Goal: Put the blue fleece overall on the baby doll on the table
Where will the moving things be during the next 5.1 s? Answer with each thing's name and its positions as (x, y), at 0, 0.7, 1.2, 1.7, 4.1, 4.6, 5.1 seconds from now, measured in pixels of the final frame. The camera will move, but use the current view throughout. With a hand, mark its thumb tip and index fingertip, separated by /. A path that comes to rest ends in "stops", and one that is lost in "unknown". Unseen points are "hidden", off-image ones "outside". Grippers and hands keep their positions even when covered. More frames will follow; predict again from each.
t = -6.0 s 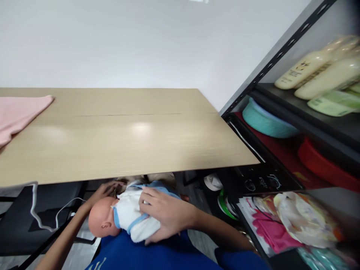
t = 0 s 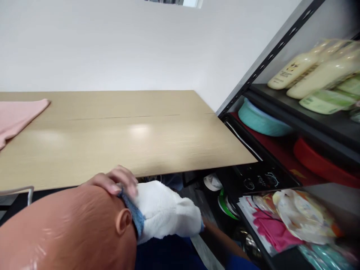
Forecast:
baby doll in white clothes: hidden (147, 185) (145, 154) (143, 143) (141, 132) (140, 125) (140, 125)

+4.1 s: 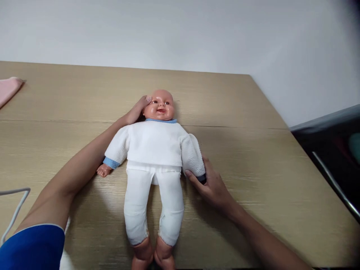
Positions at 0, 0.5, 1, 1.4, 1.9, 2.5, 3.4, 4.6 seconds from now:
blue fleece overall: hidden hidden hidden outside (180, 257) outside outside outside
left hand: (150, 91)/(162, 98) (152, 93)/(145, 87) outside outside/(161, 263) (165, 230)/(157, 218) outside outside unknown
right hand: (186, 170)/(190, 155) (210, 167)/(221, 141) unknown

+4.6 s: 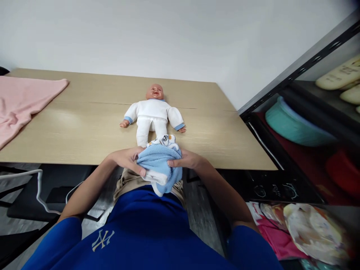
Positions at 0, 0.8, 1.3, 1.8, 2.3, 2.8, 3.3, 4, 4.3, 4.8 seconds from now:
blue fleece overall: (160, 164) (154, 152) (152, 156) (149, 161) (151, 160) (152, 154) (152, 157) (157, 142) (159, 138) (163, 140)
left hand: (148, 174)/(150, 170) (145, 151)/(141, 145) (141, 150)/(138, 147) (139, 157)/(137, 153) (140, 156)/(139, 154) (144, 148)/(143, 144) (143, 152)/(142, 142) (145, 141)/(146, 139) (144, 140)/(141, 135) (163, 131)/(159, 127)
right hand: (165, 167)/(157, 158) (154, 148)/(155, 140) (149, 150)/(150, 149) (148, 159)/(151, 157) (151, 155)/(152, 151) (154, 149)/(156, 145) (154, 153)/(152, 146) (156, 138)/(155, 134) (158, 138)/(157, 129) (169, 132)/(164, 128)

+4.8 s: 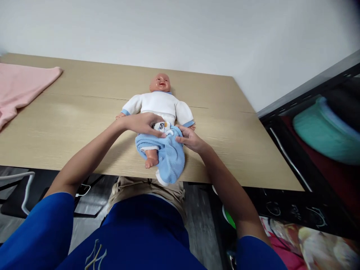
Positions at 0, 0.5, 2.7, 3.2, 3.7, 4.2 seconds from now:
blue fleece overall: (164, 149) (168, 149) (174, 145) (171, 158) (169, 155) (170, 148)
left hand: (166, 137)/(161, 131) (164, 149)/(160, 144) (170, 147)/(171, 139) (165, 158)/(166, 145) (164, 156)/(167, 142) (166, 149)/(171, 141)
right hand: (172, 139)/(166, 131) (176, 149)/(177, 150) (174, 149)/(176, 141) (173, 163)/(174, 154) (173, 160)/(175, 151) (174, 155)/(184, 144)

